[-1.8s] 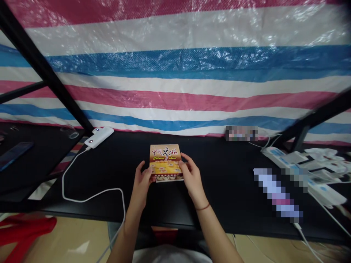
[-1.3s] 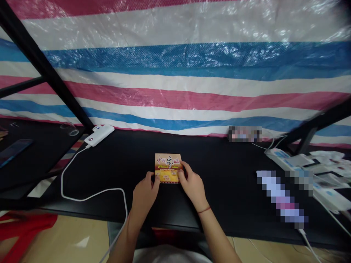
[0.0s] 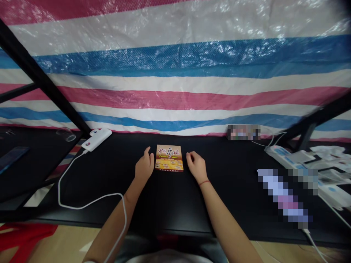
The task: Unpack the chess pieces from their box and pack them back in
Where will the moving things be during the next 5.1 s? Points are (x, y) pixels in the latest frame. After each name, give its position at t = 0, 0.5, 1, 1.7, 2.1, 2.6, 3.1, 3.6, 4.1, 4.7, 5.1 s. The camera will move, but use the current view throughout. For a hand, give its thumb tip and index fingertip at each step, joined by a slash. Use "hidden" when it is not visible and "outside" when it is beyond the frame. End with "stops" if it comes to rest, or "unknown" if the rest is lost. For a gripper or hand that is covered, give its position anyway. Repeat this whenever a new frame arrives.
left hand: (151, 155)/(150, 149) (153, 155)/(151, 161) (153, 157)/(151, 163) (152, 157)/(150, 163) (153, 157)/(151, 163) (152, 157)/(151, 163) (152, 157)/(151, 163) (153, 157)/(151, 163) (152, 157)/(151, 163) (155, 156)/(153, 161) (156, 155)/(156, 152)

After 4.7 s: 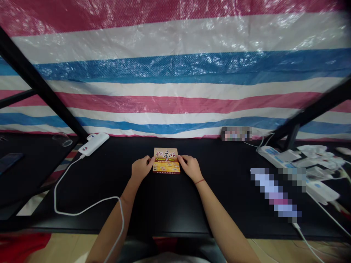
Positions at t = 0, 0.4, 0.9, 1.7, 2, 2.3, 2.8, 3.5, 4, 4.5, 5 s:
yellow printed chess box lid: (166, 160) (166, 160) (165, 158) (142, 156) (140, 159) (134, 161) stops
square chess box tray: hidden hidden (169, 171) (165, 162) stops
left hand: (153, 158)/(150, 164) (153, 158)/(153, 155) (151, 158)/(152, 155) (135, 158)/(135, 152) (132, 159)/(131, 155) (150, 155)/(151, 156) (151, 158)/(152, 158) (148, 159)/(148, 161) (153, 152)/(153, 153) (154, 154)/(154, 153) (164, 153)/(163, 152)
right hand: (179, 156)/(178, 161) (180, 157)/(177, 160) (180, 157)/(177, 153) (174, 154)/(170, 152) (182, 157)/(179, 156) (179, 158)/(175, 159) (176, 159)/(173, 160) (174, 161)/(171, 163) (174, 161)/(171, 163) (174, 160)/(171, 162) (165, 157)/(164, 151)

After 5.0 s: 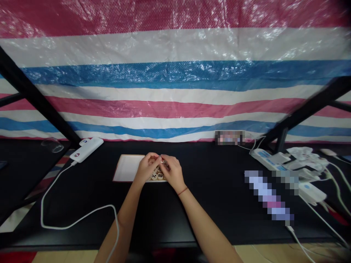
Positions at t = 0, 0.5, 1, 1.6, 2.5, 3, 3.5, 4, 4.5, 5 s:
round wooden chess piece: (160, 158) (180, 152) (179, 151) (179, 151) (179, 151) (179, 151) hidden hidden hidden hidden
round wooden chess piece: hidden hidden hidden hidden (160, 158) (181, 148) stops
left hand: (160, 158)/(159, 157) (147, 159)/(147, 158) (148, 159)/(148, 158) (149, 159)/(150, 159) (159, 158)/(158, 157) (152, 156)/(153, 155) (152, 157)/(153, 156) (151, 157)/(153, 156) (151, 157)/(153, 156) (153, 159)/(151, 160)
right hand: (161, 162)/(160, 156) (180, 154)/(179, 153) (180, 156)/(178, 151) (180, 155)/(180, 150) (162, 163)/(159, 160) (183, 151)/(182, 148) (180, 152)/(179, 150) (179, 152)/(178, 149) (179, 152)/(179, 150) (173, 155)/(173, 154)

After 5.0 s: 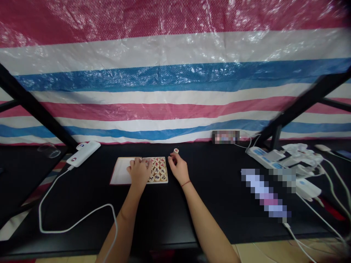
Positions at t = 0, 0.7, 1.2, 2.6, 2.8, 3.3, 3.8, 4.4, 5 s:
round wooden chess piece: hidden hidden (159, 160) (182, 154) (182, 154) (183, 155) (181, 153) hidden hidden
round wooden chess piece: hidden hidden hidden (160, 162) (182, 151) (183, 152) (181, 151) stops
left hand: (150, 161)/(148, 162) (151, 160)/(151, 160) (159, 162)/(158, 158) (159, 166)/(161, 160) (159, 165)/(158, 155) (157, 164)/(155, 152) (154, 162)/(156, 159) (152, 159)/(152, 162) (158, 158)/(156, 160)
right hand: (170, 157)/(169, 156) (166, 159)/(164, 159) (160, 164)/(159, 159) (161, 164)/(159, 161) (182, 153)/(182, 150) (183, 154)/(183, 153) (181, 154)/(182, 152) (171, 156)/(171, 154) (167, 158)/(165, 158)

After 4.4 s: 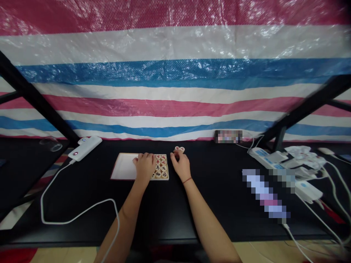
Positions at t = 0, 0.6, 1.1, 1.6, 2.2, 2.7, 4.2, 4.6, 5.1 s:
round wooden chess piece: hidden hidden (164, 155) (187, 151) (186, 151) (186, 151) hidden hidden hidden
round wooden chess piece: hidden hidden hidden (147, 151) (158, 156) (171, 152) (186, 149) stops
left hand: (154, 156)/(153, 159) (159, 155)/(158, 157) (159, 154)/(158, 155) (151, 153)/(147, 147) (160, 159)/(160, 153) (161, 161)/(164, 153) (155, 159)/(157, 156) (159, 157)/(158, 160) (163, 157)/(161, 158)
right hand: (172, 154)/(172, 152) (168, 155)/(167, 155) (163, 158)/(162, 153) (187, 152)/(188, 151) (172, 155)/(171, 151) (173, 154)/(173, 152) (187, 152)/(189, 148) (166, 158)/(165, 158) (170, 158)/(165, 156)

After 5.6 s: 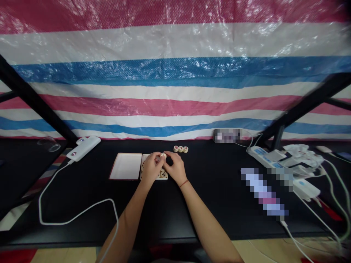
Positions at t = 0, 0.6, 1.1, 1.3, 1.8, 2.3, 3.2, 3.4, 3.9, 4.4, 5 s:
round wooden chess piece: (163, 156) (177, 153) (177, 154) hidden hidden hidden hidden hidden hidden hidden hidden
round wooden chess piece: hidden (157, 153) (163, 157) (178, 151) stops
round wooden chess piece: hidden hidden hidden hidden hidden hidden hidden hidden (155, 160) (183, 153) (182, 156)
round wooden chess piece: hidden hidden hidden hidden hidden hidden hidden hidden hidden (146, 156) (155, 160)
left hand: (163, 156)/(162, 155) (157, 156)/(158, 149) (161, 161)/(164, 155) (163, 159)/(164, 154) (148, 155)/(152, 152) (145, 161)/(146, 161) (148, 163)/(147, 162) (148, 163)/(148, 161) (155, 160)/(155, 159) (149, 158)/(148, 153) (154, 162)/(155, 157)
right hand: (164, 159)/(162, 153) (176, 155)/(176, 153) (162, 159)/(163, 156) (177, 152)/(178, 150) (176, 155)/(177, 154) (167, 157)/(164, 155) (161, 159)/(160, 162) (162, 158)/(161, 161) (155, 165)/(154, 159) (183, 153)/(184, 154) (162, 160)/(163, 157)

